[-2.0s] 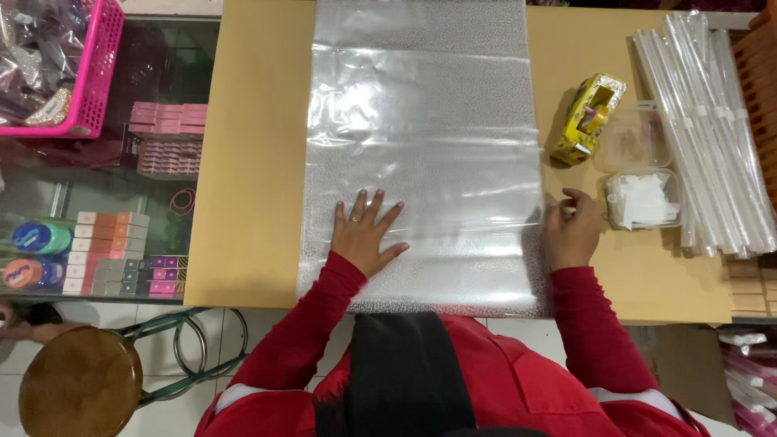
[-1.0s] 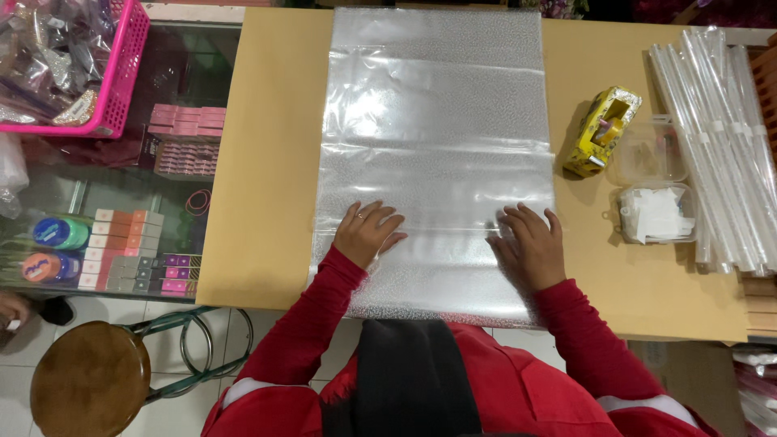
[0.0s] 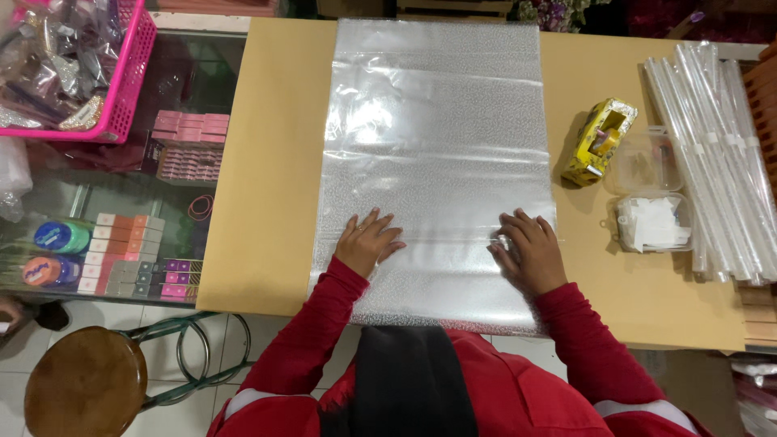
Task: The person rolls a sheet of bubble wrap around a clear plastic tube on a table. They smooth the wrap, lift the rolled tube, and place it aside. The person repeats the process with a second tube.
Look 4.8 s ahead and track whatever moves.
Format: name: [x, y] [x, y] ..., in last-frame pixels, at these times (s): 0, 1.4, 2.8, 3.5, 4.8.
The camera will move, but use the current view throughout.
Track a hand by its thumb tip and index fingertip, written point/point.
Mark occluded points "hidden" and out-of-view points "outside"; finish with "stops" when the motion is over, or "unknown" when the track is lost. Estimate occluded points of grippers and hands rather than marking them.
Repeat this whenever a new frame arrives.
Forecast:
left hand: [403, 242]/[398, 232] [390, 249]/[392, 244] [387, 242]/[389, 242] [388, 231]/[384, 232] [381, 239]/[383, 239]
right hand: [491, 248]/[497, 234] [499, 250]/[502, 242] [503, 241]/[500, 239] [506, 235]/[507, 231] [511, 244]/[510, 241]

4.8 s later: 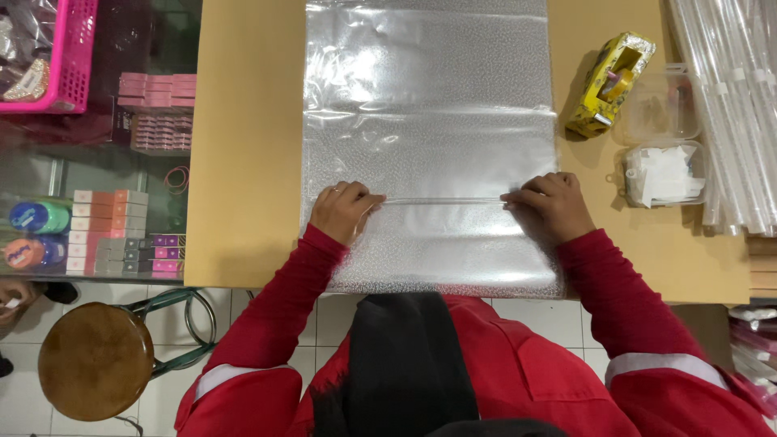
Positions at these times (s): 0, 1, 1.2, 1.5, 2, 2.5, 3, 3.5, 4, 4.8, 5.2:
clear patterned plastic wrap sheet: [429, 109] [430, 104] [431, 104] [431, 103] [429, 102] [429, 103] [428, 103] [430, 98] [431, 92] [429, 83] [429, 79]
left hand: [372, 203]/[374, 203] [356, 191]/[356, 189] [352, 187]/[356, 185] [354, 186]/[357, 177] [356, 186]/[346, 182] [350, 185]/[339, 189] [353, 175]/[346, 178] [355, 174]/[349, 176] [357, 168]/[346, 168] [353, 146]/[347, 147] [359, 145]/[349, 140]
right hand: [510, 203]/[509, 200] [509, 193]/[513, 190] [514, 186]/[518, 182] [514, 180]/[517, 179] [515, 183]/[519, 182] [522, 189]/[517, 182] [516, 186]/[516, 180] [520, 177]/[522, 172] [522, 170]/[520, 163] [523, 147]/[525, 145] [531, 146]/[525, 143]

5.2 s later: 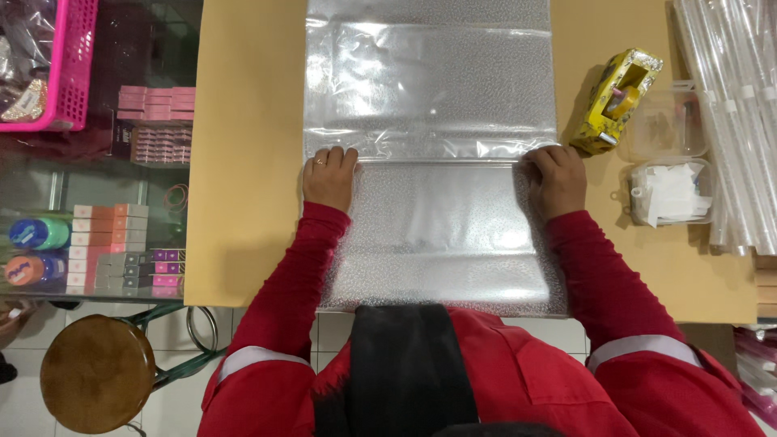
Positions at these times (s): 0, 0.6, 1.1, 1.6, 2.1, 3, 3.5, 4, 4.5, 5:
clear patterned plastic wrap sheet: [430, 97] [429, 160] [429, 156] [436, 150] [431, 153] [429, 168] [428, 162] [428, 155] [427, 143] [428, 150]
left hand: [358, 162]/[349, 157] [354, 204]/[348, 210] [393, 216]/[389, 201] [395, 207]/[388, 203] [396, 205]/[386, 202] [394, 218]/[378, 216] [391, 212]/[377, 209] [387, 195]/[371, 194] [381, 180]/[363, 181] [374, 175]/[365, 173]
right hand: [533, 164]/[527, 161] [533, 214]/[530, 206] [530, 202]/[527, 202] [559, 209]/[586, 188] [557, 205]/[573, 183] [530, 213]/[529, 211] [533, 210]/[530, 202] [532, 192]/[533, 189] [531, 176]/[538, 169] [541, 179]/[540, 174]

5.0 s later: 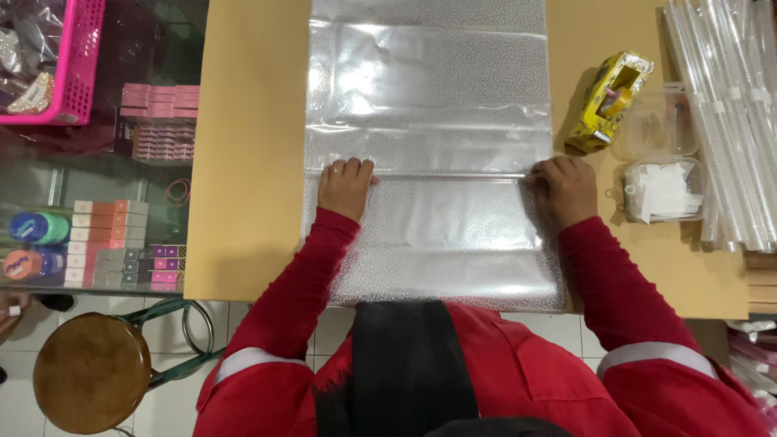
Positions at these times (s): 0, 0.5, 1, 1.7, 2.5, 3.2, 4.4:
clear patterned plastic wrap sheet: [427, 148] [425, 190] [427, 181] [428, 183] [429, 182] [427, 180] [423, 180]
left hand: [374, 173]/[366, 170] [383, 213]/[372, 204] [387, 202]/[374, 192] [381, 200]/[378, 197] [380, 198]/[376, 198] [382, 195]/[372, 189] [367, 182]/[366, 169]
right hand: [537, 178]/[536, 172] [547, 206]/[541, 197] [549, 193]/[545, 184] [540, 205]/[542, 196] [540, 183]/[540, 181] [531, 182]/[527, 177] [530, 177]/[540, 173]

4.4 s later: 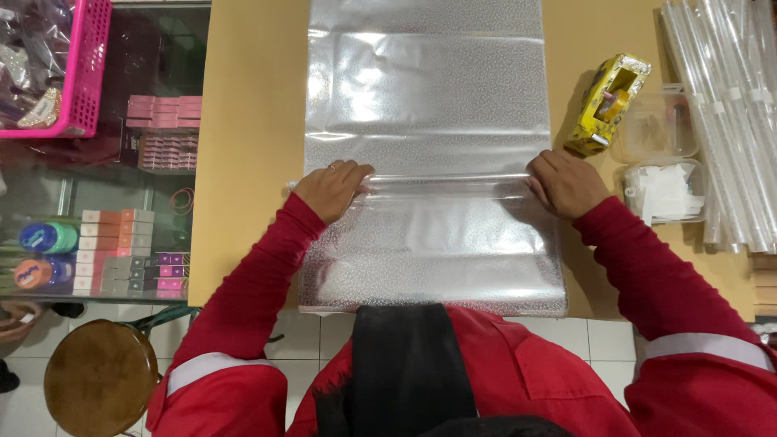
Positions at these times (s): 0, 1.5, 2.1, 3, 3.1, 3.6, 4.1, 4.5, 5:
clear patterned plastic wrap sheet: [421, 183] [454, 212] [444, 206] [423, 187] [422, 192] [407, 181] [278, 92] [258, 99] [253, 101]
left hand: [366, 186]/[365, 173] [404, 231]/[408, 246] [403, 223]/[404, 241] [398, 201]/[392, 191] [397, 207]/[394, 198] [391, 188]/[385, 177] [276, 92]/[298, 93] [287, 111]/[311, 113] [291, 120]/[313, 119]
right hand: [529, 179]/[538, 174] [611, 161]/[607, 156] [590, 158]/[587, 154] [586, 139]/[571, 138] [586, 145]/[572, 146] [578, 149]/[557, 158] [486, 199]/[467, 198] [463, 209]/[452, 209] [455, 208]/[445, 210]

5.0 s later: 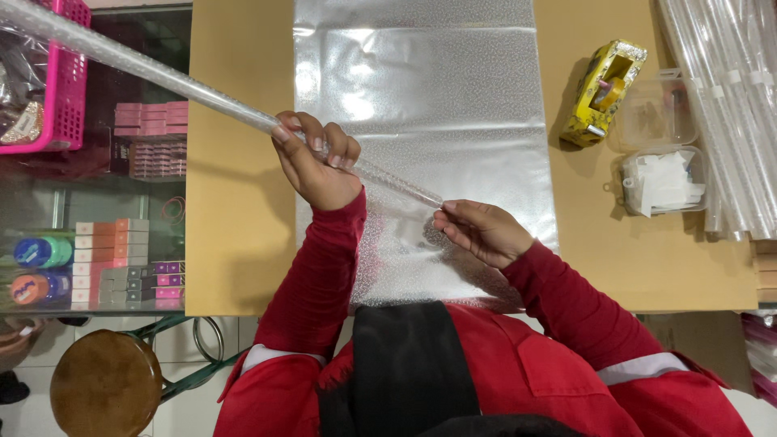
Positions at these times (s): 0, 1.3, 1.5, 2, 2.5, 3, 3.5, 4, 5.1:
clear patterned plastic wrap sheet: [237, 109] [249, 108] [264, 103] [274, 109] [307, 94] [483, 185] [477, 164] [484, 175] [468, 159]
left hand: [275, 128]/[298, 125] [272, 119]/[291, 118] [277, 111]/[298, 110] [284, 116]/[304, 113] [297, 83]/[320, 86] [429, 223]/[429, 240] [431, 205]/[425, 192] [438, 199]/[449, 203] [440, 195]/[441, 184]
right hand: [450, 207]/[440, 209] [457, 212]/[433, 207] [451, 235]/[435, 211] [443, 243]/[421, 213] [442, 231]/[424, 219] [641, 99]/[669, 64] [620, 93]/[633, 55] [564, 111]/[631, 54] [642, 191]/[649, 206]

